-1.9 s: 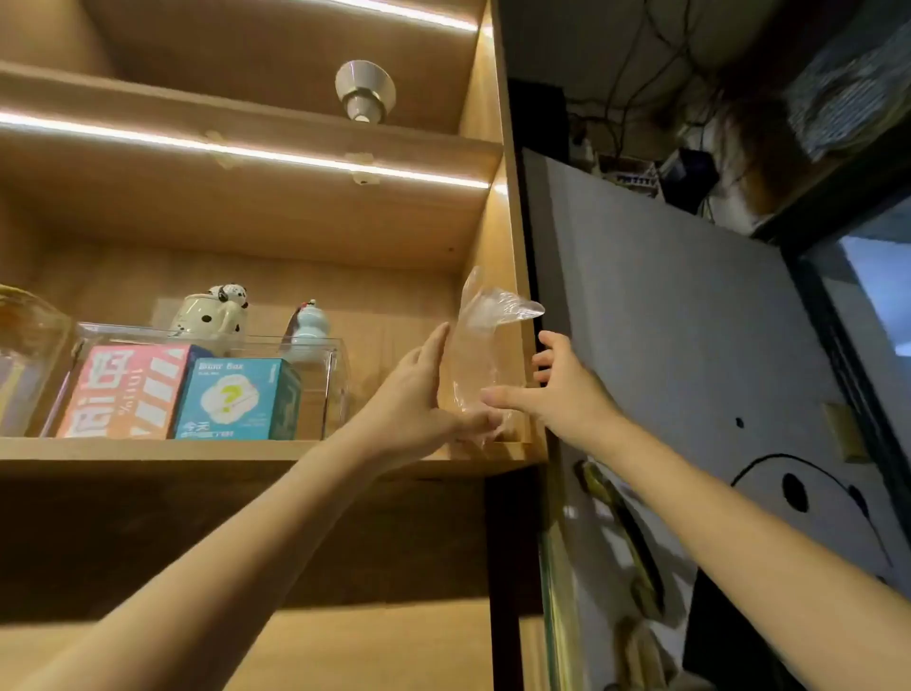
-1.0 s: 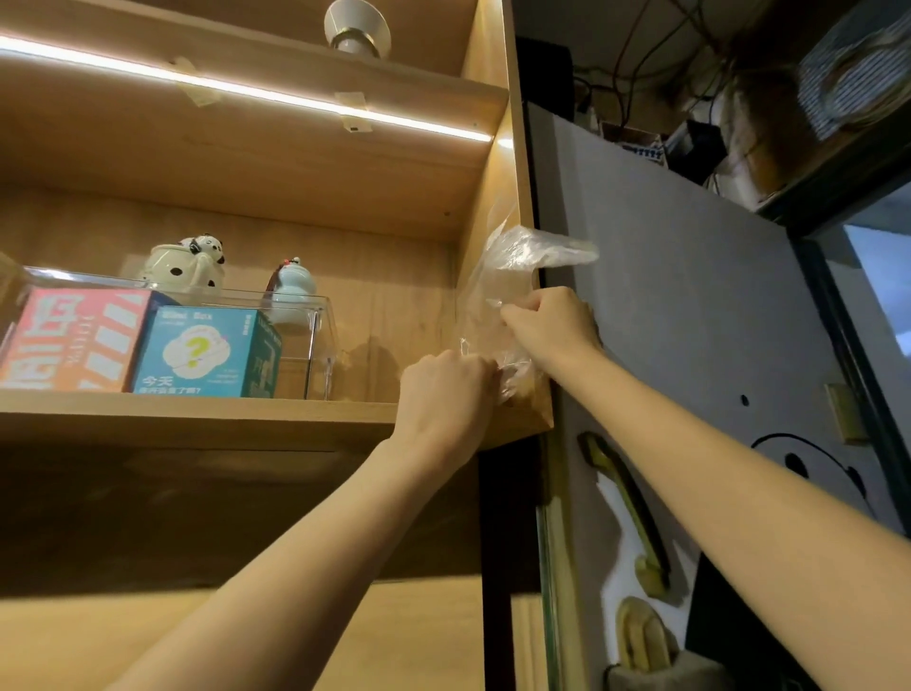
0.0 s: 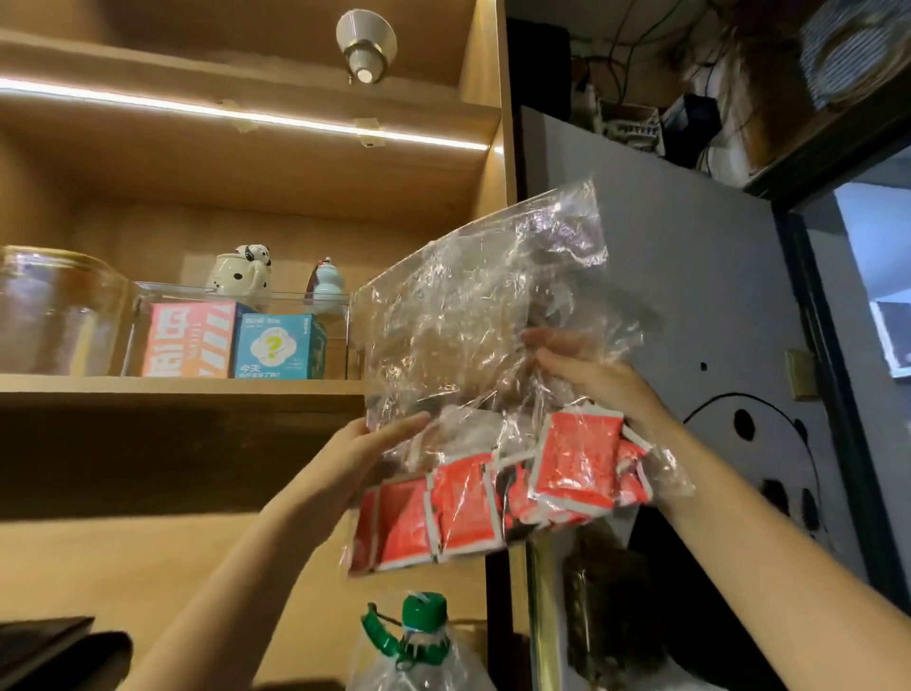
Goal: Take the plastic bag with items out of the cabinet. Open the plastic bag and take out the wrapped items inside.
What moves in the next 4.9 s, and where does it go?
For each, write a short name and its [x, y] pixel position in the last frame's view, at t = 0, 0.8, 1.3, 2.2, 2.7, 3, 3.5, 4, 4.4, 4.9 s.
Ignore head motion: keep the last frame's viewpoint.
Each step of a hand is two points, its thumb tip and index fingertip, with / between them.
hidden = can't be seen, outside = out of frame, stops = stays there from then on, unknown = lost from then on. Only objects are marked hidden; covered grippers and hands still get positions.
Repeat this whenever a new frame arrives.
clear plastic bag for red packets: [484, 385] outside hidden hidden hidden hidden hidden hidden hidden hidden
left hand: [438, 425]/[432, 431] outside unknown
right hand: [532, 345]/[517, 333] outside unknown

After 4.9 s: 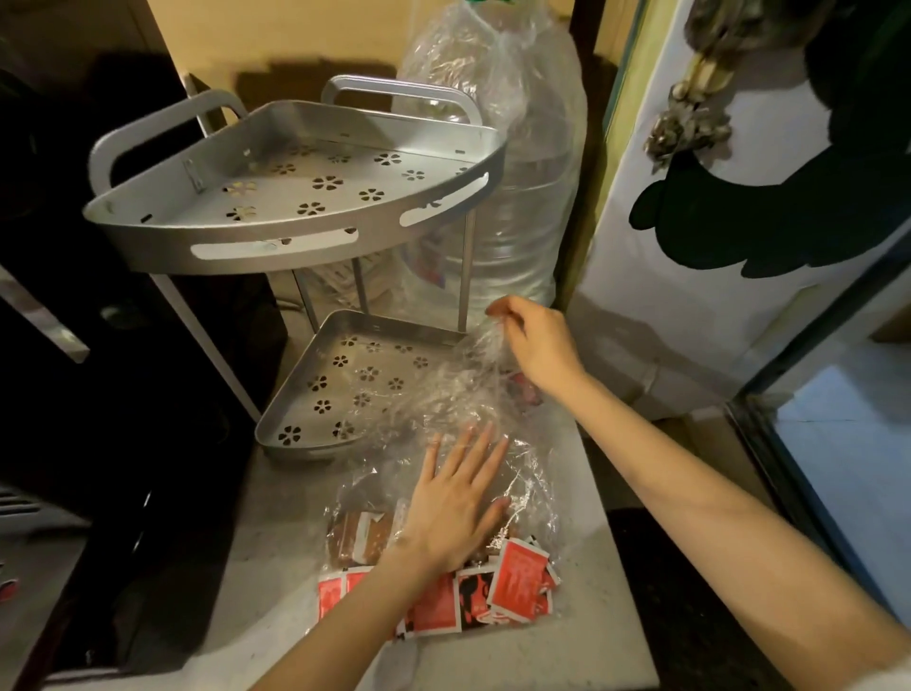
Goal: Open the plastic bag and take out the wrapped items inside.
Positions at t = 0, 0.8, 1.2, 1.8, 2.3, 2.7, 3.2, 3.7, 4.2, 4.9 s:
clear plastic bag for red packets: [434, 492] [432, 496] [438, 508] [440, 506] [442, 510] [457, 525] [487, 569] [474, 570] [467, 586] [455, 578]
bunch of red packets: [444, 598] [444, 598] [444, 598] [444, 598] [423, 587] [387, 575] [401, 572] [403, 599] [397, 557] [396, 547]
clear bag of brown and white packets: [391, 531] [391, 531] [391, 531] [391, 531] [440, 528] [489, 497] [539, 500] [476, 528] stops
left hand: [506, 493]/[498, 439] [380, 484]/[343, 436] [364, 507]/[334, 463] [366, 479]/[318, 456] [376, 454]/[369, 446] [411, 426]/[413, 402] [469, 447]/[475, 420] [439, 495]/[418, 440] [436, 587]/[381, 537] [391, 605]/[378, 512]
right hand: [506, 312]/[486, 309] [445, 409]/[456, 367] [453, 417]/[458, 385] [528, 385]/[552, 354] [526, 458]/[528, 461] [516, 559]/[515, 563] [577, 590]/[570, 594] [664, 525]/[782, 495] [452, 526]/[455, 454] [409, 515]/[413, 471]

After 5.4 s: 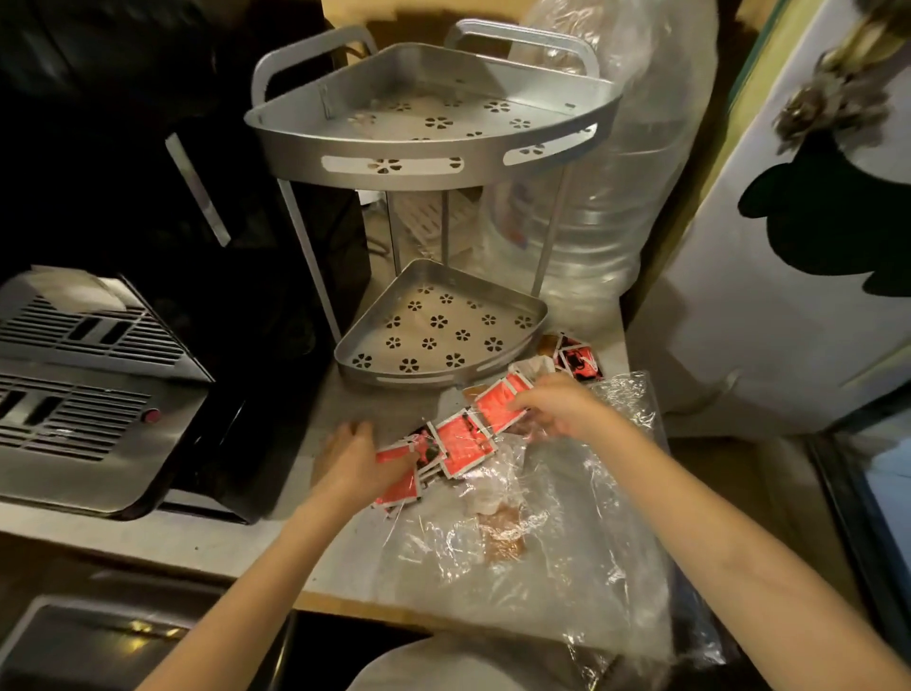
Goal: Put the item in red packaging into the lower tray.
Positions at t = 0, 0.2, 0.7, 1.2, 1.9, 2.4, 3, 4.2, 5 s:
clear plastic bag for red packets: [484, 520] [480, 523] [471, 510] [463, 441] [472, 276] [465, 257] [443, 288] [447, 287] [438, 269]
bunch of red packets: [458, 445] [457, 444] [451, 429] [466, 361] [482, 227] [473, 243] [443, 307] [435, 317] [438, 295]
left hand: [416, 452]/[371, 419] [409, 483]/[355, 455] [398, 465]/[382, 443] [424, 362]/[425, 367] [429, 256]/[452, 215] [434, 259]/[451, 215] [412, 263]/[421, 255] [393, 283]/[390, 280] [380, 246]/[384, 243]
right hand: [502, 413]/[515, 399] [500, 408]/[506, 404] [480, 423]/[489, 403] [500, 367]/[495, 364] [528, 267]/[532, 227] [516, 272]/[514, 233] [506, 256]/[509, 251] [521, 227]/[503, 229] [526, 249]/[518, 245]

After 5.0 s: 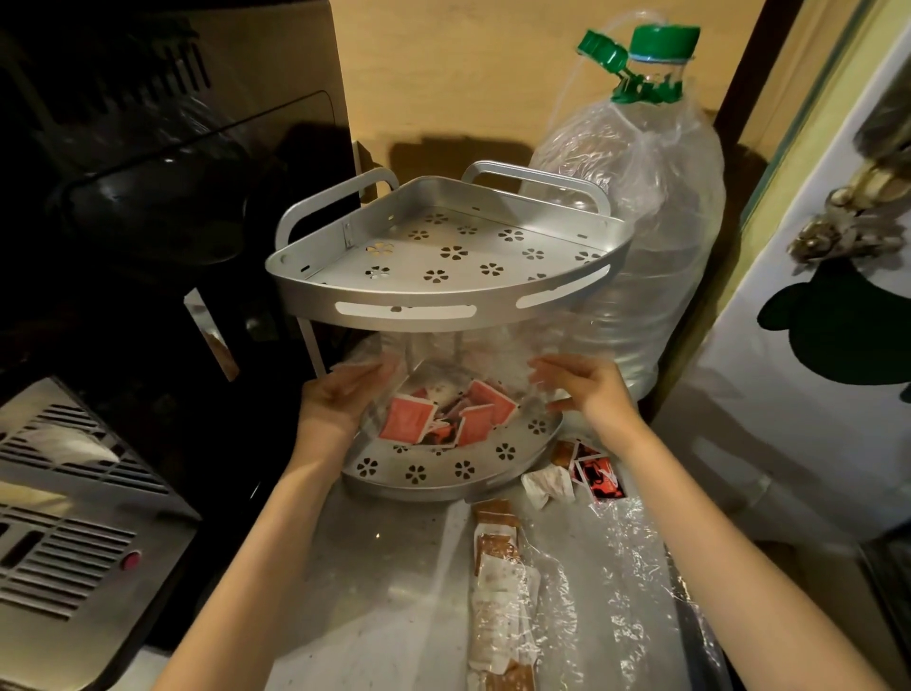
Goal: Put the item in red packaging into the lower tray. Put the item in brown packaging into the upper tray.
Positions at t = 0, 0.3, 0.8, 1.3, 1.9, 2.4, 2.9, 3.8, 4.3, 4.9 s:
clear plastic bag for red packets: [448, 388] [460, 421] [464, 400] [467, 371] [500, 371] [516, 505] [539, 644] [482, 671] [371, 655] [357, 653]
bunch of red packets: [447, 416] [477, 439] [479, 431] [459, 402] [456, 432] stops
left hand: [390, 368]/[395, 361] [425, 463]/[398, 428] [409, 434]/[410, 428] [377, 386]/[378, 375] [357, 371]/[356, 350] [404, 384]/[408, 373] [405, 507]/[418, 523] [421, 551]/[427, 556] [346, 605]/[352, 534] [391, 584]/[379, 527]
right hand: [539, 368]/[531, 361] [528, 373]/[527, 371] [532, 404]/[531, 382] [544, 367]/[536, 352] [589, 359]/[593, 344] [667, 406]/[655, 390] [668, 474]/[634, 474] [504, 499]/[513, 451] [445, 532]/[438, 506] [443, 532]/[444, 489]

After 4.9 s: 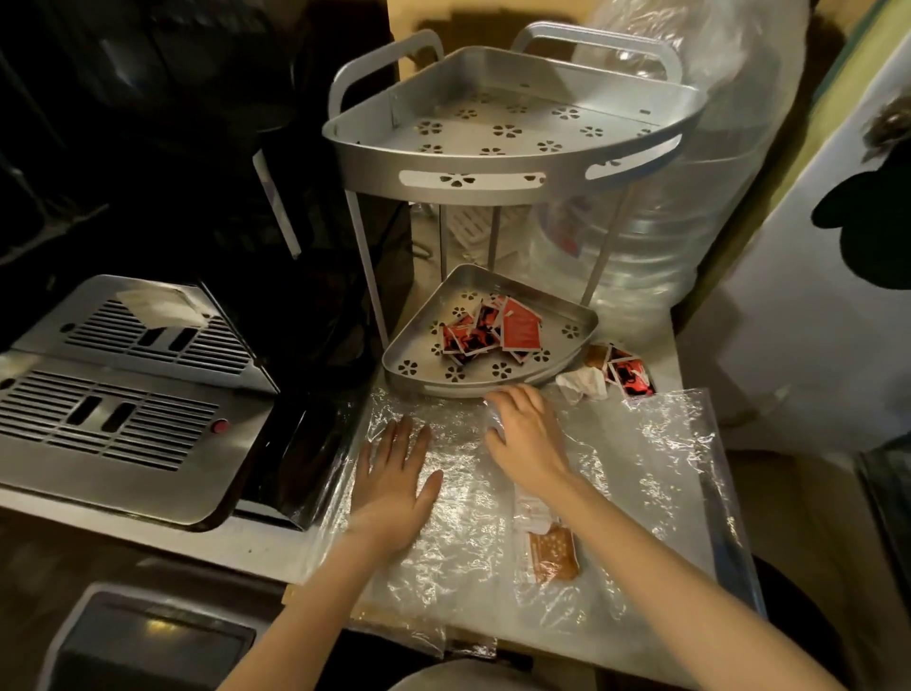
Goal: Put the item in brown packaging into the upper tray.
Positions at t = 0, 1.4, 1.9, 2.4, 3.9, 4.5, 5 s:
clear bag of brown and white packets: [569, 506] [583, 487] [538, 473] [468, 488] [471, 488] [467, 492] [438, 484]
left hand: [440, 465]/[426, 418] [554, 407]/[528, 385] [498, 414]/[531, 427] [468, 432]/[428, 424] [555, 460]/[533, 405] [548, 434]/[547, 406] [441, 518]/[405, 483]
right hand: [487, 421]/[485, 385] [647, 390]/[647, 391] [633, 352]/[628, 360] [604, 483]/[604, 470] [724, 404]/[690, 419] [660, 410]/[663, 374] [459, 426]/[462, 391]

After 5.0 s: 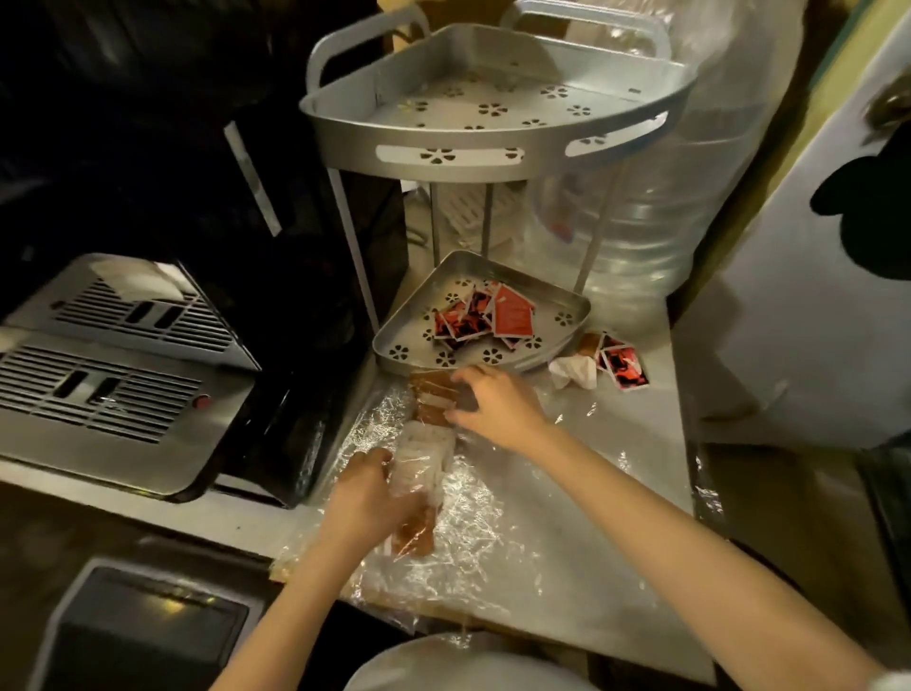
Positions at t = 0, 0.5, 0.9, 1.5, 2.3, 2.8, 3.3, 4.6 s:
clear bag of brown and white packets: [427, 467] [431, 469] [443, 463] [481, 398] [508, 355] [530, 283] outside outside
left hand: [427, 499]/[393, 464] [417, 490]/[408, 451] [438, 488]/[434, 443] [478, 414]/[492, 375] [486, 363]/[485, 362] [504, 277]/[505, 251] outside outside
right hand: [446, 409]/[451, 374] [436, 434]/[450, 390] [446, 423]/[454, 377] [506, 380]/[502, 377] [538, 355]/[527, 348] [557, 310]/[558, 279] outside outside

